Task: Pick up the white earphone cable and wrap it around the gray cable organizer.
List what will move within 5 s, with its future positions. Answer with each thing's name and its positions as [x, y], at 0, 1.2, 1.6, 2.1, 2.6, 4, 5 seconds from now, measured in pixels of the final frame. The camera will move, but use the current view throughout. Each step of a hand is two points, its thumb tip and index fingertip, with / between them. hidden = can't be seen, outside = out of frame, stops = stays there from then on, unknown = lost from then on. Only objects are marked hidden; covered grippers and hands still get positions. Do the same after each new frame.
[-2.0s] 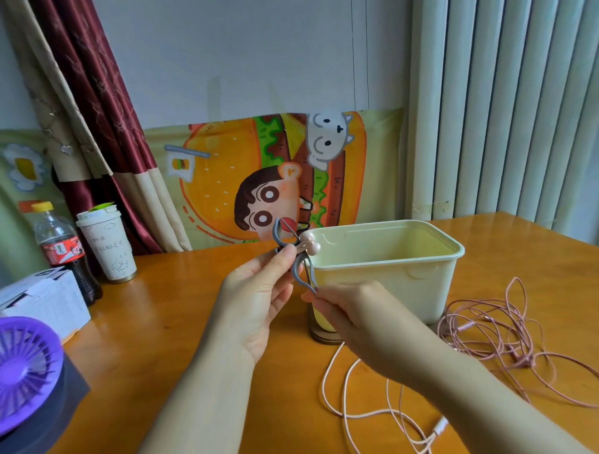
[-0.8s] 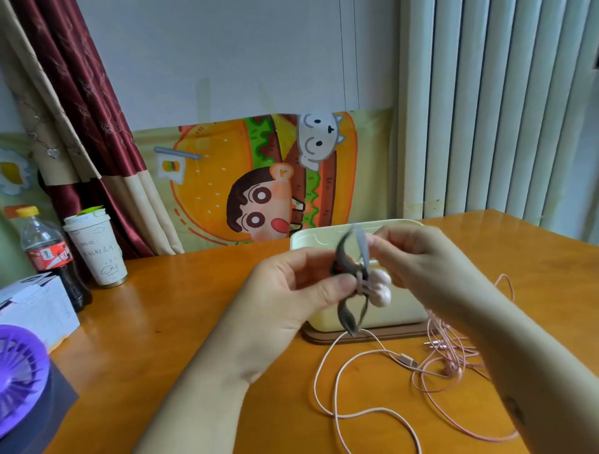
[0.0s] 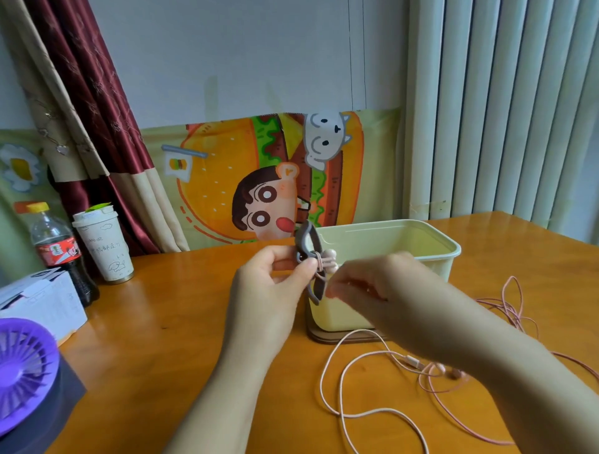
white earphone cable: [324, 264] [301, 237] [364, 284] [384, 303] [312, 240] [367, 275] [353, 281]
gray cable organizer: [310, 262] [292, 245] [349, 280] [372, 292] [303, 246] [354, 271] [341, 273]
left hand: [313, 255]/[314, 250] [286, 240]/[294, 226] [349, 275]/[354, 254] [373, 295]/[382, 270] [297, 247]/[302, 230] [350, 270]/[362, 255] [337, 272]/[339, 260]
right hand: [325, 279]/[313, 291] [322, 286]/[305, 291] [352, 248]/[357, 264] [367, 236]/[375, 259] [325, 281]/[313, 291] [360, 241]/[355, 278] [363, 255]/[368, 267]

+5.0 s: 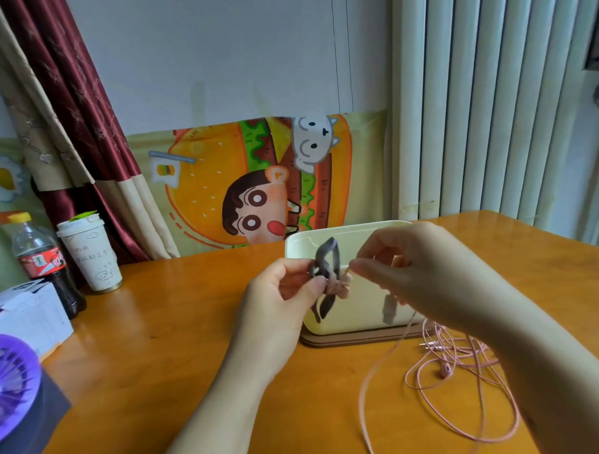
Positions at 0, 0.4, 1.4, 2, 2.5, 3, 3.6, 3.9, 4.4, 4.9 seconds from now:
white earphone cable: [337, 285] [349, 323] [285, 253] [349, 299] [304, 251] [306, 267] [357, 305] [349, 285] [295, 255] [348, 299]
gray cable organizer: [326, 277] [341, 312] [277, 254] [340, 291] [297, 252] [296, 265] [349, 298] [338, 280] [287, 260] [339, 291]
left hand: [322, 276]/[324, 263] [338, 310]/[345, 292] [272, 254]/[279, 241] [335, 289]/[340, 271] [293, 256]/[303, 239] [294, 262]/[299, 250] [346, 294]/[345, 279] [337, 283]/[343, 267] [285, 258]/[293, 245] [335, 283]/[339, 272]
right hand: [345, 259]/[350, 271] [375, 281]/[370, 276] [300, 296]/[299, 310] [361, 226]/[360, 247] [312, 276]/[311, 307] [316, 291]/[307, 307] [362, 227]/[363, 250] [338, 249]/[344, 284] [309, 298]/[295, 312] [350, 234]/[357, 255]

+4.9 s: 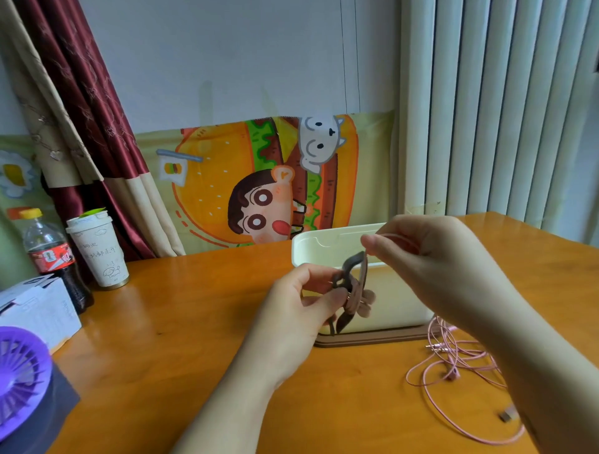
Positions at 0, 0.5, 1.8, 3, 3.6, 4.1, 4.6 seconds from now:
white earphone cable: [357, 299] [358, 283] [365, 291] [315, 248] [342, 281] [352, 284] [336, 276]
gray cable organizer: [347, 291] [347, 274] [355, 284] [309, 250] [336, 272] [344, 277] [331, 266]
left hand: [344, 283]/[348, 271] [346, 279]/[354, 262] [355, 277]/[354, 268] [304, 253]/[319, 240] [333, 270]/[336, 255] [342, 280]/[345, 262] [330, 284]/[337, 256]
right hand: [360, 234]/[367, 255] [348, 249]/[351, 284] [368, 228]/[374, 244] [318, 281]/[317, 309] [344, 261]/[344, 283] [375, 231]/[374, 239] [372, 228]/[368, 235]

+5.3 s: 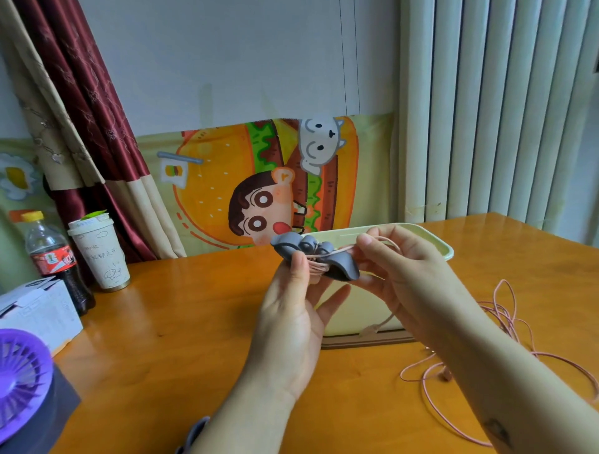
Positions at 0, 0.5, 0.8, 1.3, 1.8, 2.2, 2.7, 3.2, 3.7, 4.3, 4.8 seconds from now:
white earphone cable: [317, 266] [345, 299] [315, 291] [294, 271] [297, 276] [337, 308] [330, 275] [312, 262] [295, 249] [322, 272] [312, 272]
gray cable organizer: [316, 256] [347, 295] [316, 286] [297, 268] [303, 274] [340, 297] [335, 263] [322, 244] [296, 249] [327, 278] [321, 280]
left hand: [303, 250]/[324, 232] [343, 268]/[365, 266] [311, 260]/[337, 261] [276, 246]/[305, 241] [286, 252]/[311, 245] [328, 272]/[350, 268] [330, 262]/[346, 226] [323, 256]/[321, 220] [284, 241]/[311, 230] [312, 257]/[338, 253] [315, 258]/[324, 245]
right hand: [358, 236]/[359, 242] [349, 259]/[355, 271] [316, 280]/[313, 278] [322, 280]/[305, 268] [323, 285]/[314, 284] [342, 298]/[347, 305] [345, 259]/[342, 276] [332, 257]/[330, 254] [328, 268]/[308, 259] [348, 261]/[354, 262] [319, 279]/[328, 275]

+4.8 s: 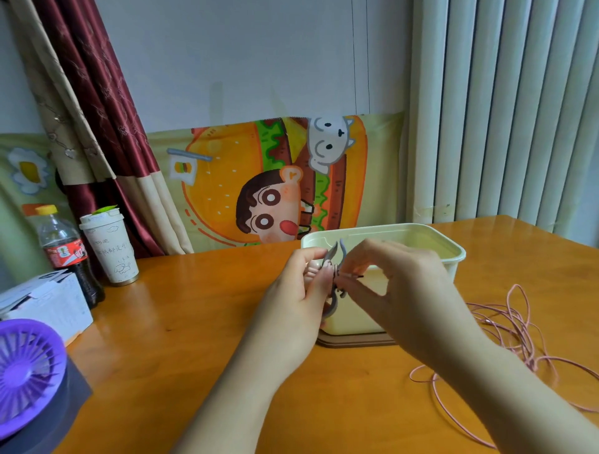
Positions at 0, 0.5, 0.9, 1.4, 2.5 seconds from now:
white earphone cable: [325, 271] [315, 267] [308, 272] [329, 268] [334, 265]
gray cable organizer: [333, 278] [315, 263] [318, 271] [334, 279] [348, 274]
left hand: [328, 256]/[336, 244] [305, 247]/[327, 236] [309, 254]/[332, 248] [334, 266]/[341, 242] [352, 269]/[367, 241]
right hand: [332, 278]/[341, 273] [327, 277]/[321, 267] [356, 252]/[352, 243] [326, 276]/[317, 250] [361, 256]/[371, 247]

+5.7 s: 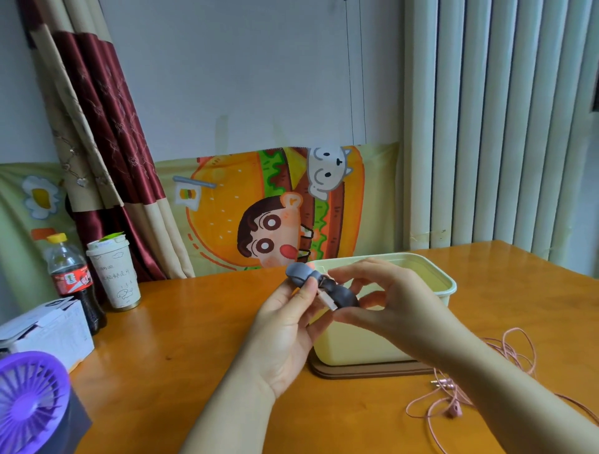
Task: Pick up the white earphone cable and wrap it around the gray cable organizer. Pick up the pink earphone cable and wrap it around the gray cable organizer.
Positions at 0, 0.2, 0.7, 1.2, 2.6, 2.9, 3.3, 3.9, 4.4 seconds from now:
white earphone cable: [325, 297] [328, 282] [347, 264] hidden hidden hidden hidden hidden hidden
gray cable organizer: [322, 285] [329, 271] [347, 256] hidden hidden hidden hidden hidden hidden
pink earphone cable: [459, 393] [459, 393] [459, 393] [459, 393] [493, 405] [456, 425] [441, 449] [375, 407] outside
left hand: [317, 284]/[327, 265] [325, 267]/[331, 255] [337, 254]/[341, 239] [348, 280]/[351, 278] [420, 426]/[409, 422] [336, 393]/[328, 384] [335, 258]/[334, 250] [322, 269]/[327, 269] outside/[355, 446]
right hand: [330, 315]/[323, 275] [346, 290]/[331, 260] [360, 260]/[347, 242] [365, 292]/[352, 280] [550, 412]/[541, 404] [478, 327]/[483, 350] [413, 197]/[402, 227] [441, 249]/[438, 265] [452, 257]/[443, 272]

